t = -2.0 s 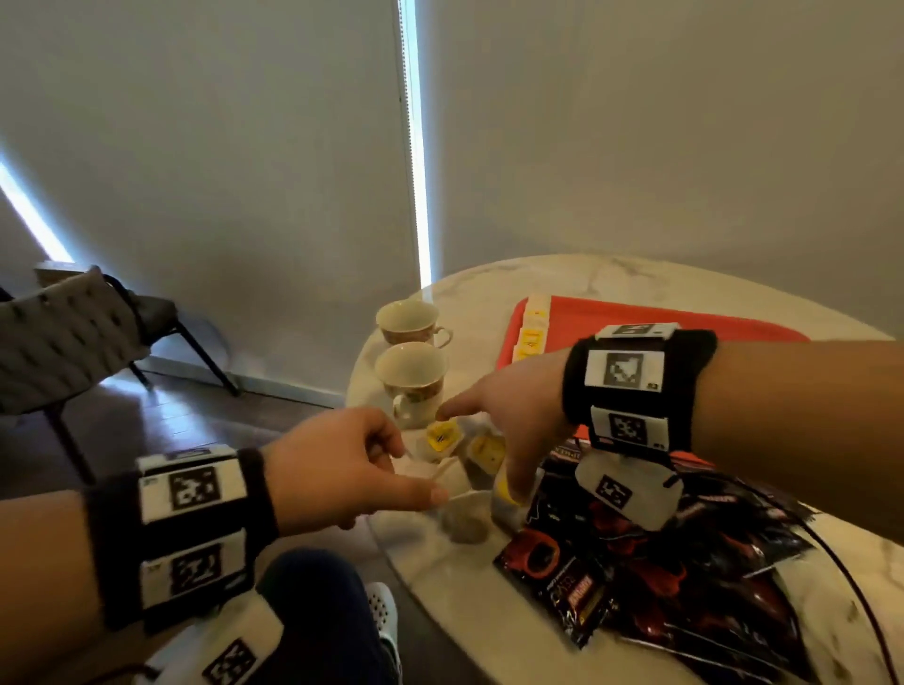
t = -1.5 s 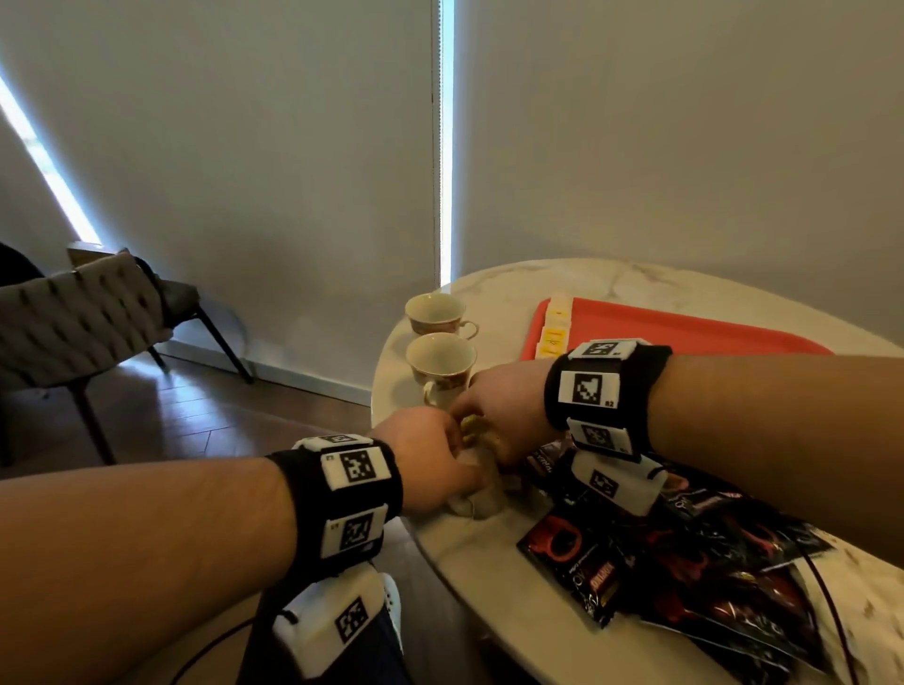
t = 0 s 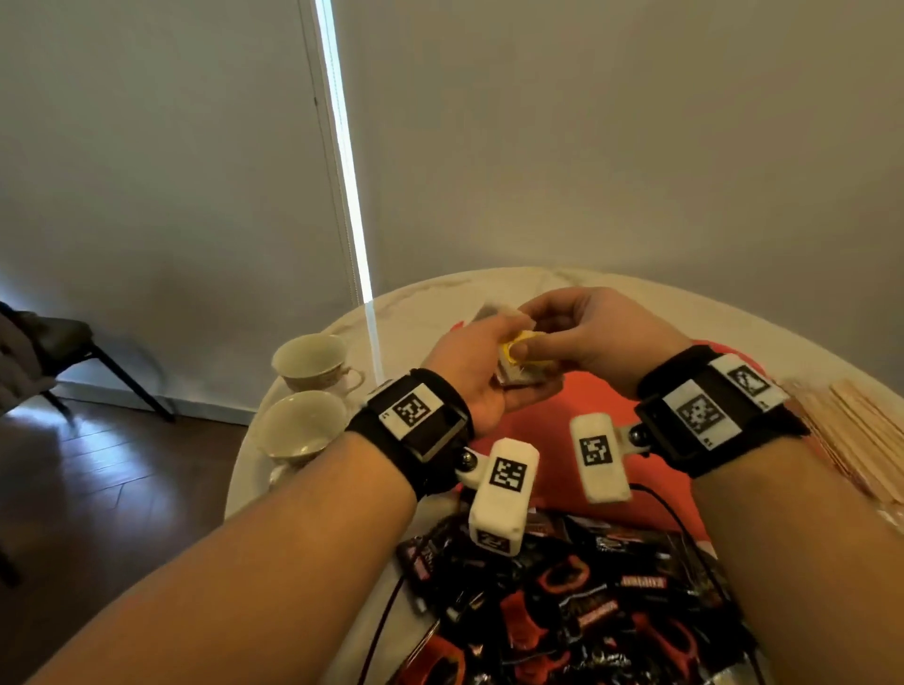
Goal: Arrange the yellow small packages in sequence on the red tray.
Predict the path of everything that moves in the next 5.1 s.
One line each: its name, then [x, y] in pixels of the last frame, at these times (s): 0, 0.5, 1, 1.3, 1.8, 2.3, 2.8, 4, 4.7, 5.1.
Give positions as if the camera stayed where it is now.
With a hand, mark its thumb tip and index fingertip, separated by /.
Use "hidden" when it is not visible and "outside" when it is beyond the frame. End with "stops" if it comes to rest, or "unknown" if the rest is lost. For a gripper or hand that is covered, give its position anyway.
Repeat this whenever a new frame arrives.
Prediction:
bunch of yellow-tagged tea bags: [517, 356] [520, 338] [501, 352] [512, 350] [500, 353] [459, 339] [463, 337] [466, 330] [456, 312] [454, 308]
white tea bag: hidden hidden [557, 312] [549, 319] [542, 303] [481, 315] [473, 320] hidden hidden hidden
yellow-tagged tea bag: hidden hidden hidden hidden hidden hidden hidden [470, 285] [503, 267] [488, 267]
left hand: [530, 327]/[542, 329] [517, 309]/[527, 308] [502, 319]/[507, 315] [548, 327]/[545, 330] [508, 317]/[509, 325] [452, 310]/[459, 317] [454, 309]/[463, 313] [466, 288]/[473, 284] [480, 290]/[475, 282] [494, 289]/[479, 279]
right hand: [516, 352]/[514, 326] [543, 333]/[545, 329] [565, 297]/[561, 296] [546, 314]/[538, 318] [546, 321]/[555, 306] [490, 322]/[495, 315] [480, 322]/[481, 323] [495, 284]/[480, 267] [504, 249]/[501, 246] [495, 253]/[493, 257]

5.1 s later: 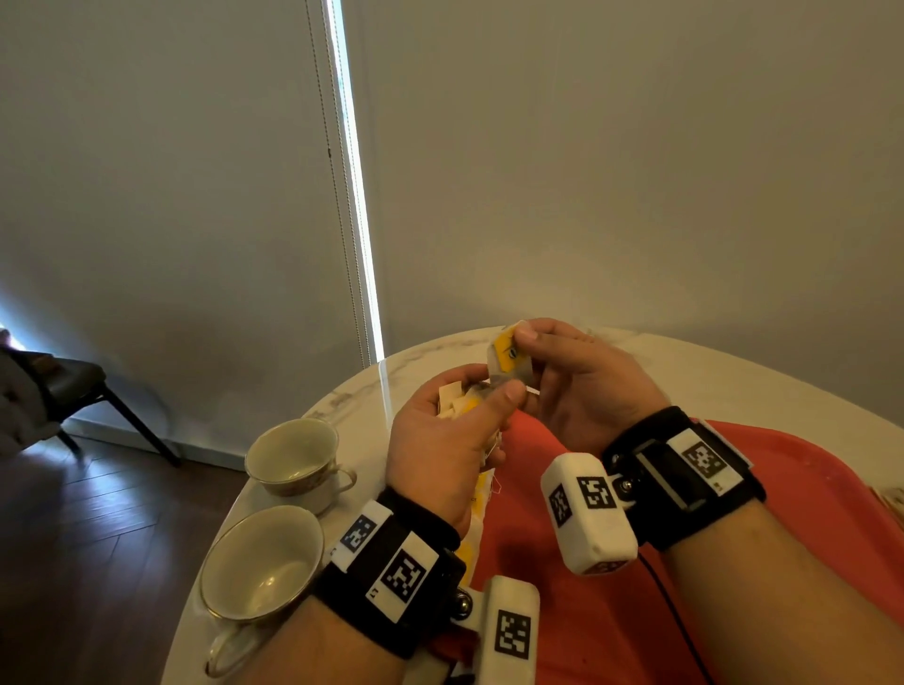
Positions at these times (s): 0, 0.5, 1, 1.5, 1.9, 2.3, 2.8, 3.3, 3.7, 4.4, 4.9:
bunch of yellow-tagged tea bags: [465, 403] [473, 419] [461, 416] [482, 426] [481, 429] [486, 432] [483, 429] [444, 408] [430, 400] [477, 429] [478, 437]
yellow-tagged tea bag: [508, 354] [494, 351] [493, 410] hidden hidden hidden hidden [487, 411] stops
yellow-tagged tea bag: hidden hidden hidden hidden [491, 415] [519, 376] [525, 392] [506, 367] [484, 434] hidden hidden
yellow-tagged tea bag: hidden hidden hidden hidden hidden hidden hidden hidden hidden [477, 425] [519, 373]
left hand: [515, 382]/[497, 366] [478, 368]/[475, 370] [457, 375]/[457, 373] [450, 373]/[476, 388] [465, 387]/[482, 385] [483, 367]/[494, 385] [514, 383]/[508, 389] [463, 373]/[465, 374] [446, 368]/[447, 369] [461, 394]/[475, 387] [456, 381]/[480, 398]
right hand: [517, 337]/[514, 341] [505, 370]/[512, 354] [500, 424]/[507, 414] [495, 389]/[495, 385] [491, 416]/[491, 402] [521, 370]/[521, 354] [525, 369]/[518, 358] [520, 382]/[539, 359] [494, 444]/[499, 435] [497, 386]/[497, 394] [526, 359]/[528, 350]

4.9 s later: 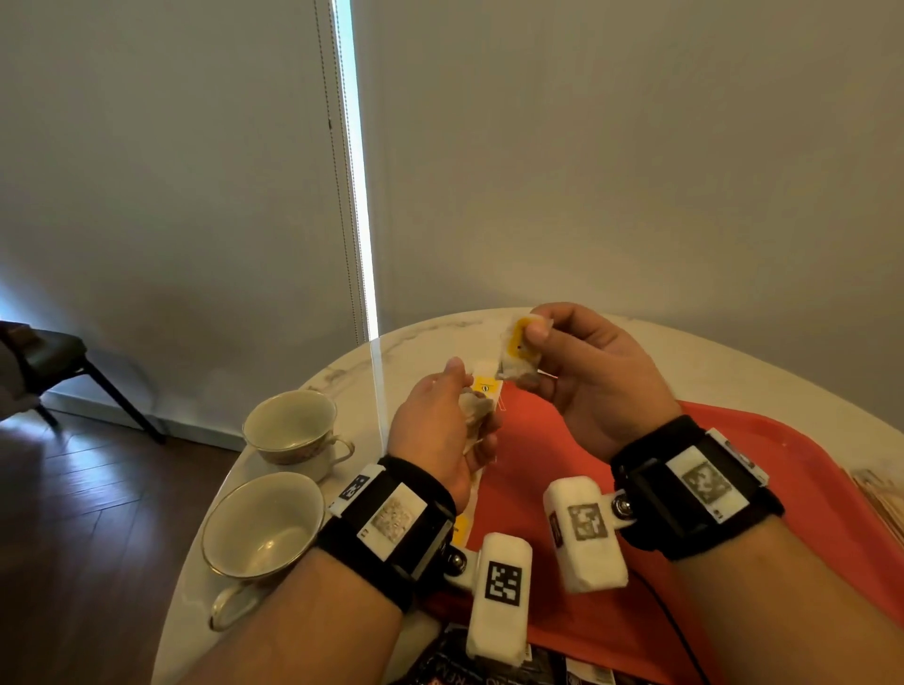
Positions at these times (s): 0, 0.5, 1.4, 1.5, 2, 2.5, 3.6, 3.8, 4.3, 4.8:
bunch of yellow-tagged tea bags: [475, 411] [466, 396] [447, 383] [448, 384] [463, 400] [463, 404] [453, 374] [451, 372] [421, 349] [381, 344]
yellow-tagged tea bag: [520, 347] [501, 358] [474, 420] [475, 421] hidden hidden hidden hidden [471, 423] [471, 423]
yellow-tagged tea bag: hidden hidden hidden hidden [466, 399] [483, 359] [511, 353] [491, 346] [483, 350] [463, 443]
left hand: [455, 356]/[477, 374] [496, 370]/[490, 372] [439, 357]/[445, 354] [442, 357]/[449, 357] [439, 356]/[467, 372] [434, 332]/[486, 365] [492, 353]/[495, 354] [495, 348]/[500, 349] [458, 332]/[468, 330] [426, 337]/[427, 326]
right hand: [527, 334]/[529, 326] [513, 351]/[517, 347] [486, 440]/[486, 433] [485, 437]/[485, 434] [472, 415]/[462, 374] [504, 355]/[499, 351] [520, 339]/[526, 344] [509, 338]/[497, 349] [492, 369]/[503, 349] [471, 460]/[480, 452]

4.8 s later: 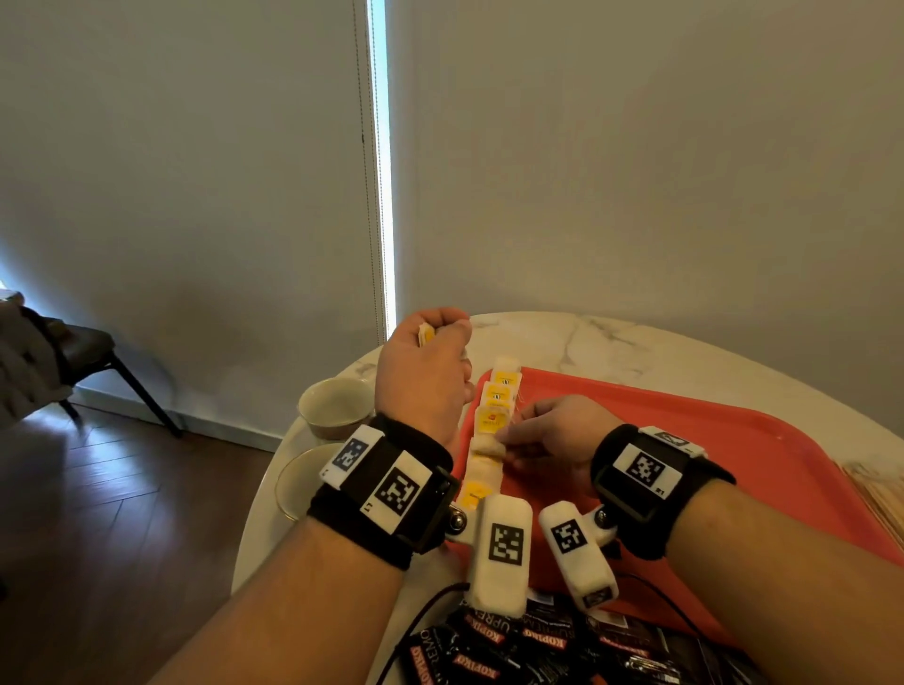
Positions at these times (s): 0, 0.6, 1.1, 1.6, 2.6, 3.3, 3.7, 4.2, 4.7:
bunch of yellow-tagged tea bags: [425, 335] [504, 391] [514, 411] [491, 386] [484, 375] [459, 370] [458, 370] [459, 371] [485, 364]
white tea bag: hidden hidden [525, 420] [552, 378] [526, 393] [561, 335] [510, 369] [507, 370] hidden
left hand: [463, 330]/[466, 319] [511, 371]/[524, 376] [507, 389]/[528, 381] [511, 382]/[514, 377] [514, 372]/[514, 372] [479, 372]/[478, 363] [476, 372]/[474, 361] [479, 375]/[476, 363] [492, 375]/[488, 348]
right hand: [497, 442]/[505, 435] [546, 363]/[541, 366] [533, 412]/[538, 406] [568, 388]/[568, 367] [540, 410]/[532, 391] [565, 347]/[572, 342] [518, 374]/[521, 376] [524, 371]/[522, 376] [518, 338]/[512, 343]

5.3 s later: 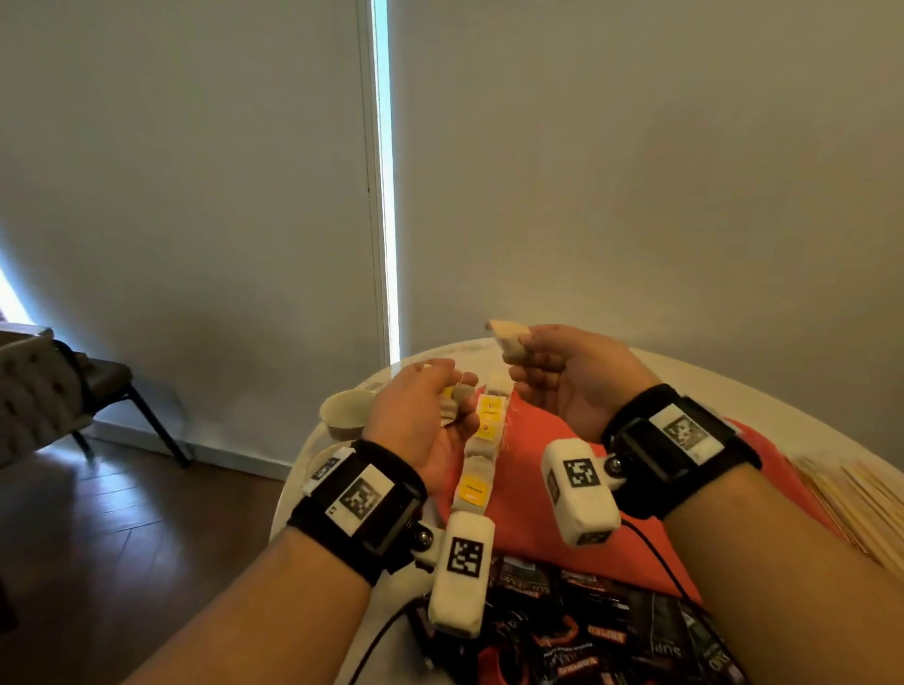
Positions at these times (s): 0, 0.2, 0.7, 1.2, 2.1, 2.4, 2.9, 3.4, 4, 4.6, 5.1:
bunch of yellow-tagged tea bags: [452, 400] [443, 362] [430, 360] [392, 359] [453, 397] [438, 387] [461, 367] [443, 374] hidden hidden [464, 423]
white tea bag: [508, 338] [490, 362] [472, 376] [476, 457] [479, 457] [479, 457] [479, 457] [479, 457] [479, 457] [479, 457] hidden
white tea bag: hidden hidden hidden hidden hidden [483, 397] [507, 369] [485, 419] [467, 492] stops
left hand: [458, 372]/[464, 365] [486, 353]/[481, 361] [460, 375]/[460, 365] [418, 378]/[419, 356] [482, 416]/[474, 354] [441, 392]/[460, 366] [499, 369]/[497, 373] [451, 388]/[473, 392] [466, 445]/[469, 445] [476, 449]/[466, 418] [471, 391]/[497, 392]
right hand: [523, 341]/[514, 341] [496, 363]/[493, 361] [480, 386]/[478, 369] [491, 464]/[498, 453] [469, 409]/[471, 417] [506, 387]/[504, 385] [522, 382]/[515, 371] [501, 436]/[504, 433] [484, 504]/[483, 511] [494, 487]/[490, 503] [476, 421]/[480, 414]

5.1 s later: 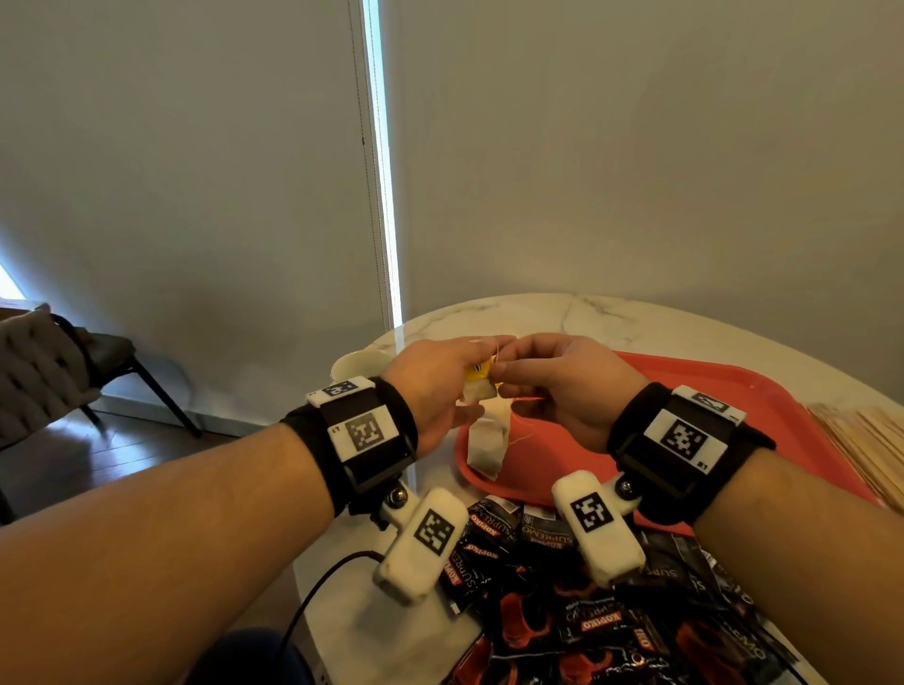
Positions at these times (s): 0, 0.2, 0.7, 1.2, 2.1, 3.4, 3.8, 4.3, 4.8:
bunch of yellow-tagged tea bags: [480, 377] [486, 375] [485, 421] [492, 426] stops
left hand: [487, 344]/[513, 344] [491, 342]/[514, 350] [483, 336]/[481, 372] [499, 350]/[489, 376] [524, 335]/[478, 356] [503, 284]/[490, 322] [502, 277]/[477, 315] [500, 274]/[474, 308] [507, 268]/[481, 301]
right hand: [493, 374]/[496, 367] [497, 384]/[514, 371] [504, 437]/[503, 431] [513, 433]/[508, 440] [521, 419]/[515, 424] [532, 334]/[516, 360] [538, 320]/[524, 349] [538, 308]/[533, 337] [532, 293]/[519, 328]

